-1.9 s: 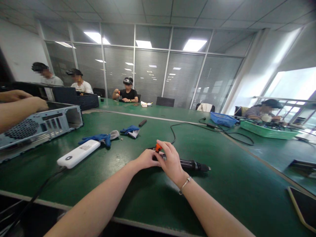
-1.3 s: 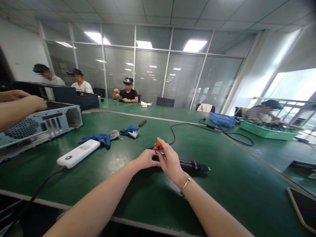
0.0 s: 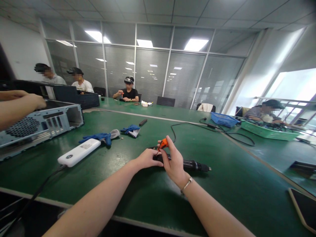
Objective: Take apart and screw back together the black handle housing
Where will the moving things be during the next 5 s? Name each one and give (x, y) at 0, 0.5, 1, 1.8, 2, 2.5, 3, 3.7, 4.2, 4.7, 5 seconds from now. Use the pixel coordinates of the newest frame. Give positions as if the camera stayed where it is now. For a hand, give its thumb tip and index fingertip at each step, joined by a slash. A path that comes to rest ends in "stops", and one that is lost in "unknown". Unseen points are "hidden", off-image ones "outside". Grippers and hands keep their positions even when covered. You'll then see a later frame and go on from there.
orange-handled screwdriver: (162, 145) (162, 183) (170, 187) stops
corded electric screwdriver body: (187, 166) (177, 166) (176, 162) (218, 153) (226, 154) (244, 158) (248, 163) (248, 163) (248, 163) (232, 156) (194, 151)
black handle housing cover: (185, 163) (174, 162) (173, 159) (215, 149) (222, 150) (240, 152) (223, 153) (176, 158) (174, 167) stops
left hand: (163, 165)/(162, 162) (163, 168)/(166, 157) (163, 167)/(166, 156) (161, 160)/(163, 154) (161, 161)/(162, 157) (161, 161)/(163, 159) (161, 161)/(163, 159) (163, 170)/(165, 150) (163, 172)/(165, 162) stops
right hand: (163, 152)/(167, 137) (167, 188)/(156, 179) (184, 168)/(179, 159) (224, 157)/(227, 157) unknown

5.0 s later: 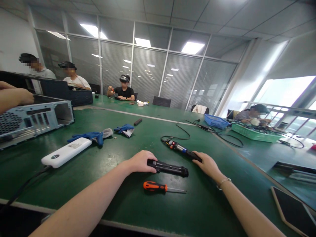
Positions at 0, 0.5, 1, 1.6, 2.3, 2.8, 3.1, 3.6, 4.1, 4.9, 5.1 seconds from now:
orange-handled screwdriver: (162, 188) (162, 188) (162, 188) (162, 188) (162, 188) (162, 188) (162, 188) (162, 188) (162, 188) (176, 151) (174, 152)
corded electric screwdriver body: (187, 152) (170, 157) (168, 159) (166, 157) (166, 159) (167, 161) (168, 162) (168, 161) (165, 164) (165, 163) (168, 164)
black handle housing cover: (168, 169) (168, 169) (167, 155) (165, 154) (165, 155) (166, 158) (166, 159) (166, 158) (164, 159) stops
left hand: (156, 174)/(158, 163) (157, 175)/(159, 164) (157, 159)/(161, 149) (151, 154)/(157, 147) (154, 156)/(157, 148) (154, 160)/(157, 151) (154, 164)/(158, 152) (154, 160)/(158, 152) (154, 162)/(159, 153) (155, 162)/(159, 154) (156, 164)/(161, 156)
right hand: (194, 160)/(193, 153) (181, 162)/(178, 155) (179, 163)/(176, 154) (177, 161)/(173, 153) (178, 160)/(174, 154) (179, 163)/(175, 155) (178, 164)/(175, 157) (177, 163)/(175, 156) (173, 164)/(173, 155) (169, 156)/(181, 137) (168, 156)/(175, 138)

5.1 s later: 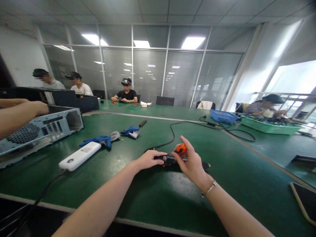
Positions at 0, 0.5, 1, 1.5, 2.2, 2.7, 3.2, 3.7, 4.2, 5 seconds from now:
orange-handled screwdriver: (180, 151) (183, 147) (175, 151) (174, 151) (173, 156) (174, 152) (177, 152) (175, 153) (175, 152) (174, 151)
black handle housing cover: (170, 159) (174, 159) (171, 161) (171, 160) (177, 161) (178, 160) (171, 160) (178, 161) (178, 160) (171, 160)
right hand: (175, 154)/(180, 137) (178, 151)/(187, 133) (175, 156)/(174, 141) (176, 156)/(176, 142) (173, 159)/(174, 148) (176, 157)/(176, 143) (177, 157)/(179, 142) (175, 158)/(177, 143) (174, 157)/(177, 142) (174, 157)/(175, 142)

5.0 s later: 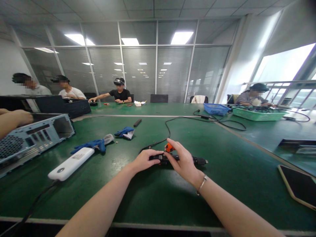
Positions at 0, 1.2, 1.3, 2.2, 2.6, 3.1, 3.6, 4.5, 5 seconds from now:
orange-handled screwdriver: (168, 149) (168, 135) (167, 136) (168, 138) (167, 139) (167, 139) (168, 138) (157, 147) (153, 149)
corded electric screwdriver body: (175, 160) (178, 162) (176, 162) (175, 161) (174, 162) (174, 162) (174, 161) (183, 163) (182, 162)
black handle housing cover: (166, 158) (172, 158) (171, 158) (170, 158) (168, 159) (168, 158) (167, 158) (181, 159) (180, 159)
left hand: (160, 163)/(164, 154) (162, 164)/(166, 154) (162, 164)/(166, 154) (162, 164)/(165, 154) (160, 165)/(164, 153) (161, 165)/(164, 154) (161, 166)/(163, 155) (161, 165)/(162, 159) (160, 164)/(161, 163)
right hand: (168, 155)/(167, 141) (167, 138)/(166, 124) (165, 137)/(166, 124) (168, 141)/(170, 126) (168, 141)/(169, 127) (167, 142)/(168, 128) (169, 142)/(172, 128) (158, 153)/(156, 140) (155, 154)/(151, 140)

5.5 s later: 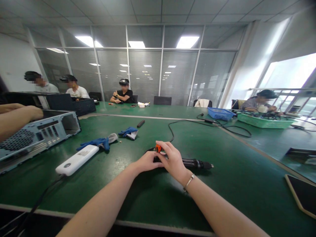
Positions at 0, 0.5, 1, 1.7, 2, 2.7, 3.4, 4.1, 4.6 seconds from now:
orange-handled screwdriver: (159, 149) (158, 149) (157, 150) (158, 149) (158, 150) (156, 150) (158, 148) (167, 184) (173, 183)
black handle housing cover: (184, 161) (183, 161) (182, 161) (183, 162) (183, 162) (182, 162) (183, 162) (176, 162) (176, 161)
left hand: (163, 166)/(165, 162) (163, 165)/(165, 162) (163, 165)/(165, 162) (163, 165)/(165, 162) (163, 165)/(165, 163) (162, 165)/(166, 163) (164, 166)/(165, 161) (164, 168)/(167, 156) (164, 168)/(167, 156)
right hand: (160, 154)/(155, 143) (161, 153)/(155, 142) (160, 155)/(154, 142) (160, 153)/(155, 143) (158, 154)/(155, 141) (158, 156)/(154, 142) (161, 153)/(157, 139) (168, 189)/(159, 180) (190, 164)/(187, 157)

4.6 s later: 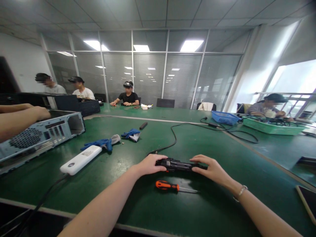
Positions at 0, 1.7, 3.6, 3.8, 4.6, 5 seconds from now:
corded electric screwdriver body: (184, 168) hidden (252, 159) (235, 155) (179, 157) (179, 157)
left hand: (166, 170)/(169, 159) (163, 163)/(165, 162) (163, 173)/(166, 163) (163, 173)/(165, 163) (164, 176)/(166, 165) (163, 166)/(167, 157)

